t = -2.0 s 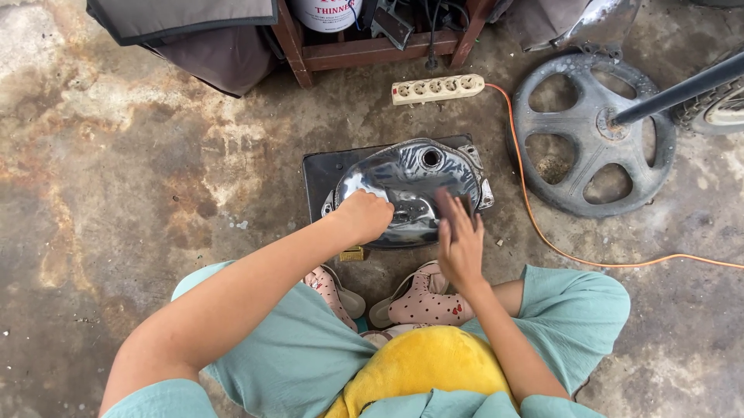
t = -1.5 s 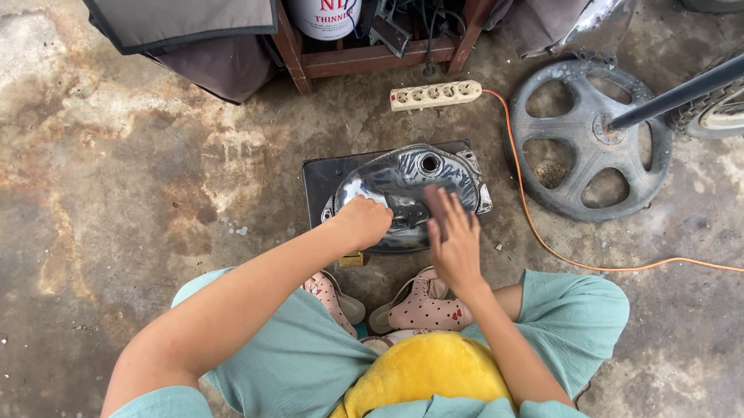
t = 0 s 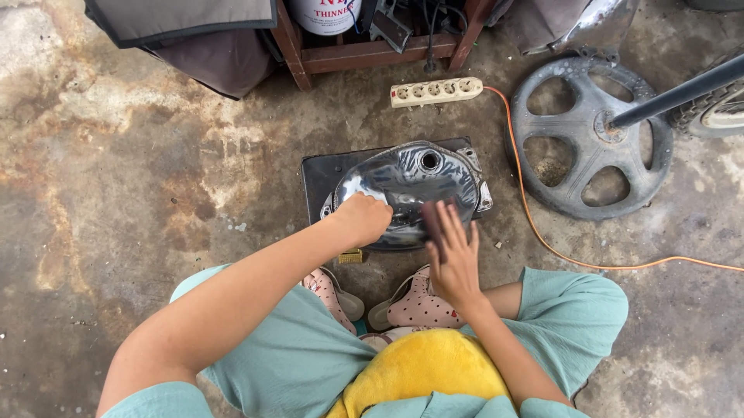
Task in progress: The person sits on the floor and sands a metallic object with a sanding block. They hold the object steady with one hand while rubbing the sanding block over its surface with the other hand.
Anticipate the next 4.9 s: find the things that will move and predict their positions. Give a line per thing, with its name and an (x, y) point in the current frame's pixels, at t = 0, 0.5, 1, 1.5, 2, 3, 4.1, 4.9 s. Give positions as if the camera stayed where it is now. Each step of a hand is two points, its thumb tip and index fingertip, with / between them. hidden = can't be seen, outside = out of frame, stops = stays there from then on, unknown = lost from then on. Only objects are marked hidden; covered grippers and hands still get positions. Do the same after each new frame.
reddish-brown sanding block: (438, 225) (438, 227) (459, 210) (439, 222) (436, 225) (436, 218) (442, 215) (431, 227)
right hand: (428, 242)/(428, 213) (423, 244)/(420, 217) (451, 220)/(457, 194) (430, 239)/(429, 209) (420, 243)/(418, 214) (425, 235)/(428, 205) (432, 231)/(435, 201) (417, 244)/(418, 215)

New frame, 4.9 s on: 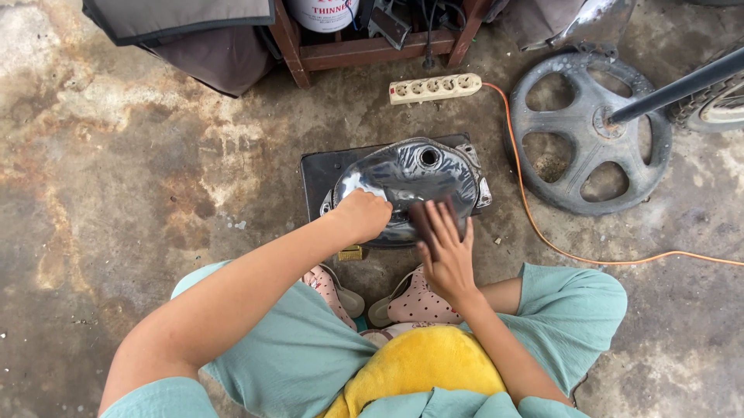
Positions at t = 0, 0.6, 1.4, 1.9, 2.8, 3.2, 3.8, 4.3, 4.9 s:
reddish-brown sanding block: (432, 224) (451, 205) (452, 206) (438, 217) (434, 230) (443, 220) (462, 209) (443, 221) (446, 208)
right hand: (419, 241)/(419, 213) (441, 215)/(445, 188) (439, 216)/(448, 190) (428, 233)/(430, 202) (414, 247)/(417, 214) (423, 234)/(430, 208) (449, 219)/(462, 194) (422, 237)/(431, 204) (435, 220)/(434, 192)

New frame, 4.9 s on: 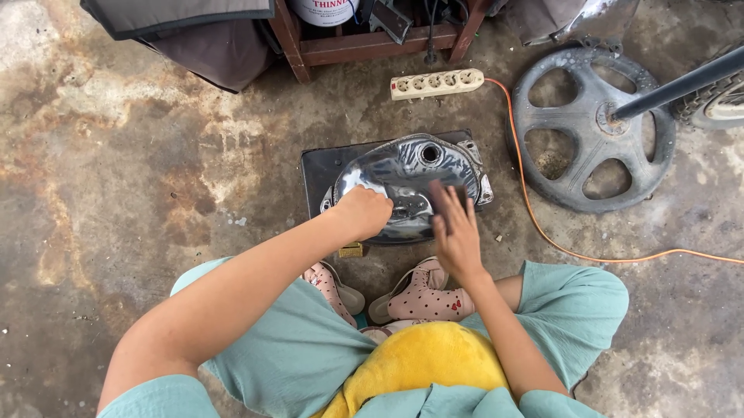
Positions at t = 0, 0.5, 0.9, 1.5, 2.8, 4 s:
reddish-brown sanding block: (446, 204) (448, 202) (448, 205) (447, 202) (453, 216) (438, 224)
right hand: (436, 217)/(434, 188) (440, 215)/(441, 186) (440, 219)/(439, 191) (439, 213)/(438, 186) (445, 227)/(448, 197) (421, 241)/(423, 213)

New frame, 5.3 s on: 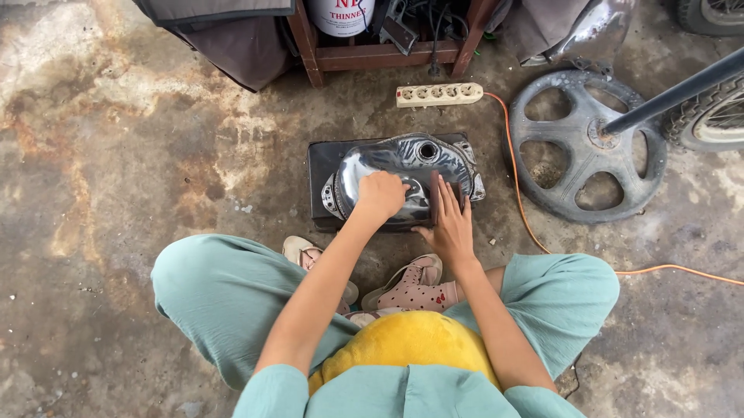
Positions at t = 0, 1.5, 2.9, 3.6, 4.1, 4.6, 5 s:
reddish-brown sanding block: (442, 197) (439, 170) (438, 164) (452, 188) (437, 199) (430, 200) (447, 191)
left hand: (406, 183)/(386, 196) (409, 186)/(392, 195) (434, 159)/(430, 150) (444, 185)/(436, 172) (435, 193)/(422, 186) (437, 197)/(422, 192) (432, 188)/(414, 169)
right hand: (414, 233)/(436, 184) (419, 219)/(428, 164) (444, 170)/(474, 143) (452, 191)/(466, 159) (453, 201)/(440, 182) (435, 208)/(441, 187) (446, 199)/(456, 181)

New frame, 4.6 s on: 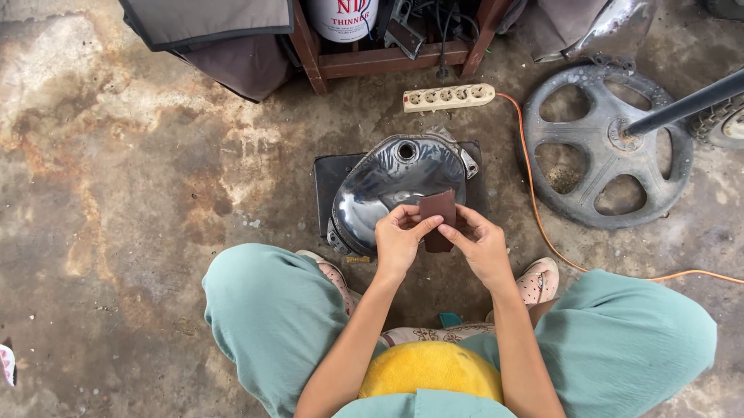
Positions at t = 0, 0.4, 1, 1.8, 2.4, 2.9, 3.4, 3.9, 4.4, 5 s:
reddish-brown sanding block: (437, 221) (455, 210) (448, 209) (475, 208) (447, 223) (470, 215) (441, 229) (475, 212) (453, 220) (469, 206)
left hand: (444, 218)/(428, 211) (438, 210)/(419, 189) (417, 203)/(407, 205) (411, 201)/(404, 205) stops
right hand: (441, 229)/(448, 207) (454, 219)/(464, 199) (443, 218)/(458, 192) (465, 207)/(483, 191) (439, 226)/(455, 207) (464, 216)/(482, 203) (432, 232)/(448, 220) (471, 213)/(488, 206) (447, 224)/(458, 201) (463, 210)/(477, 191)

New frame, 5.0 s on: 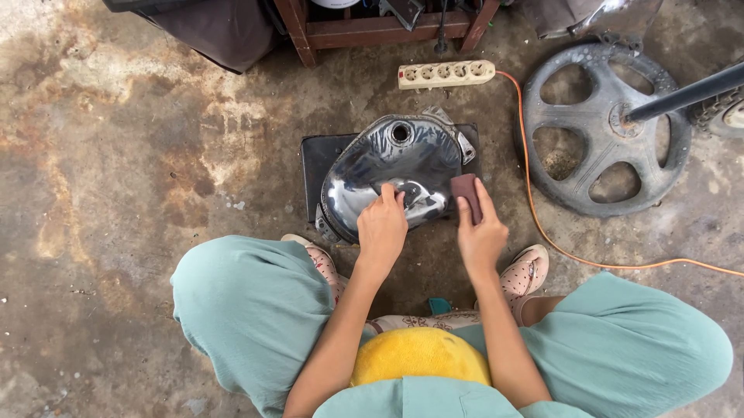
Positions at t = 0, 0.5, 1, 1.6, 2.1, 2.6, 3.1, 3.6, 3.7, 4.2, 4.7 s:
reddish-brown sanding block: (466, 197) (468, 197) (435, 212) (464, 202) (440, 209) (468, 196) (441, 210) (458, 198) (471, 196) (444, 206) (447, 199)
right hand: (460, 201)/(475, 182) (459, 199)/(471, 179) (430, 216)/(440, 196) (455, 204)/(466, 187) (430, 213)/(440, 195) (464, 198)/(477, 180) (433, 215)/(445, 195) (452, 199)/(463, 182) (466, 198)/(478, 179) (435, 211)/(445, 190) (438, 203)/(449, 183)

